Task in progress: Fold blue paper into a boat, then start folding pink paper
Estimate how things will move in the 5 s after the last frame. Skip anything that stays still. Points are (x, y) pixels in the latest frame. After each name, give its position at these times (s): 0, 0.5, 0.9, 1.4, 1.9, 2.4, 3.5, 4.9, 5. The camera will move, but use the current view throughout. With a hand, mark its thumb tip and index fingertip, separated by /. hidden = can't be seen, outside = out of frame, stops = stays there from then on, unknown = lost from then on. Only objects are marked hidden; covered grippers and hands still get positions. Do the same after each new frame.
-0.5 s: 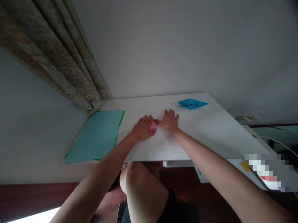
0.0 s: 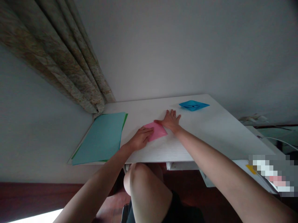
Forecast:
left hand: (150, 135)/(154, 131) (152, 138)/(152, 128) (153, 138)/(152, 127) (154, 138)/(152, 127) (154, 138)/(152, 126) (154, 138)/(151, 126) (148, 122)/(152, 117) (153, 122)/(154, 115) (152, 121)/(154, 115)
right hand: (155, 120)/(169, 110) (152, 124)/(166, 112) (154, 129)/(167, 114) (155, 129)/(168, 113) (157, 129)/(170, 114) (157, 129)/(168, 114) (153, 127)/(150, 119) (151, 146)/(153, 133) (152, 145)/(152, 132)

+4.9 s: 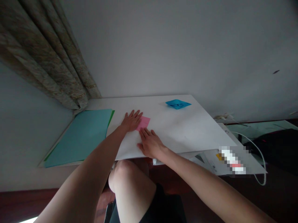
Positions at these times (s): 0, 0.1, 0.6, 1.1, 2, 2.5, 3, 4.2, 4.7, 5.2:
pink folded paper: (143, 123) (142, 122) (141, 120) (142, 121) (140, 121) (138, 123) (137, 116) (139, 113) (139, 117) (139, 118)
left hand: (140, 119)/(142, 113) (139, 119)/(141, 112) (135, 114)/(137, 112) (133, 111)/(133, 108) (134, 112)/(134, 116) (134, 111)/(133, 116) (128, 107)/(129, 111) (134, 110)/(132, 105) (135, 112)/(136, 109) (135, 113)/(135, 113)
right hand: (138, 143)/(139, 130) (138, 141)/(139, 129) (148, 114)/(149, 111) (148, 116)/(149, 113) (141, 111)/(143, 115) (140, 115)/(143, 117) (136, 119)/(138, 121) (144, 111)/(143, 106) (143, 113)/(142, 109) (142, 116)/(141, 117)

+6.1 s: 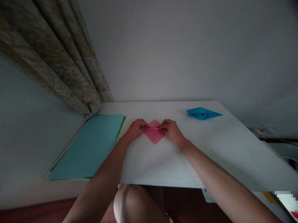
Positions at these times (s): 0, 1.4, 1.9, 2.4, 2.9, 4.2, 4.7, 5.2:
pink folded paper: (155, 131) (155, 135) (155, 135) (156, 135) (157, 135) stops
left hand: (145, 128)/(149, 129) (143, 130)/(146, 133) (146, 135)/(148, 134) (149, 139)/(153, 135) (150, 138)/(152, 134) (149, 135)/(155, 136) stops
right hand: (161, 127)/(156, 129) (163, 136)/(154, 134) (163, 136)/(154, 135) (162, 136)/(154, 137) (166, 133)/(162, 133) (173, 131)/(166, 129) (169, 133)/(163, 134) (173, 133)/(166, 135)

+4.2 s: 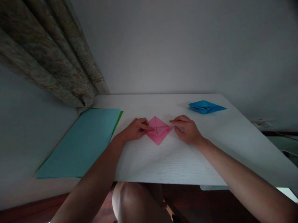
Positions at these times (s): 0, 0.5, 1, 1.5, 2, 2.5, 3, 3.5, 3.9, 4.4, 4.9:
pink folded paper: (157, 130) (158, 130) (159, 131) (161, 127) (161, 146) (160, 152) (159, 154) stops
left hand: (149, 130)/(156, 131) (149, 130)/(155, 131) (148, 130)/(153, 131) (147, 121)/(151, 118) (159, 133)/(162, 129) (159, 137)/(159, 130) (153, 136)/(150, 138) (146, 155)/(146, 160) (143, 157)/(149, 153) (146, 157)/(150, 154) (146, 157)/(149, 150)
right hand: (174, 125)/(167, 124) (170, 127)/(164, 129) (175, 128)/(167, 129) (166, 132)/(161, 129) (161, 130)/(158, 127) (162, 138)/(162, 136) (163, 141)/(161, 141) (154, 140)/(161, 145) (153, 140)/(159, 145) (152, 139)/(156, 145) (152, 139)/(157, 144)

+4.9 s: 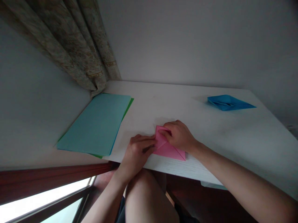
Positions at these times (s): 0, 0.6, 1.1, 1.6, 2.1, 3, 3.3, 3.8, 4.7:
left hand: (154, 146)/(158, 140) (155, 144)/(161, 142) (156, 147)/(160, 145) (156, 147)/(160, 145) (152, 143)/(158, 142) (160, 149)/(179, 147) (159, 151)/(178, 148) (157, 150)/(176, 147) (158, 150)/(176, 144)
right hand: (161, 130)/(166, 136) (161, 130)/(163, 135) (181, 124)/(181, 127) (180, 129)/(180, 131) (174, 134)/(182, 139) (171, 132)/(172, 134) (169, 133)/(171, 134) (182, 138)/(184, 140) (181, 138)/(182, 140)

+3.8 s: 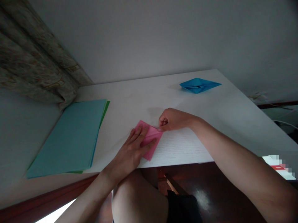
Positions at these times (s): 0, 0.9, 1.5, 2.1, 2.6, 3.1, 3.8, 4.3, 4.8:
pink folded paper: (148, 139) (148, 139) (148, 138) (151, 144) stops
left hand: (140, 148)/(157, 139) (141, 147)/(156, 137) (140, 147)/(157, 134) (146, 151)/(162, 141) (148, 154)/(163, 143) (151, 158)/(166, 148) (151, 158)/(168, 149) (152, 158)/(169, 148) (153, 158)/(170, 148)
right hand: (161, 129)/(163, 131) (161, 130)/(162, 131) (165, 127)/(165, 129) (153, 125)/(149, 124) (153, 124)/(149, 125) (157, 128)/(154, 129) (155, 126)/(153, 129) (153, 124)/(152, 128) (154, 123)/(152, 127)

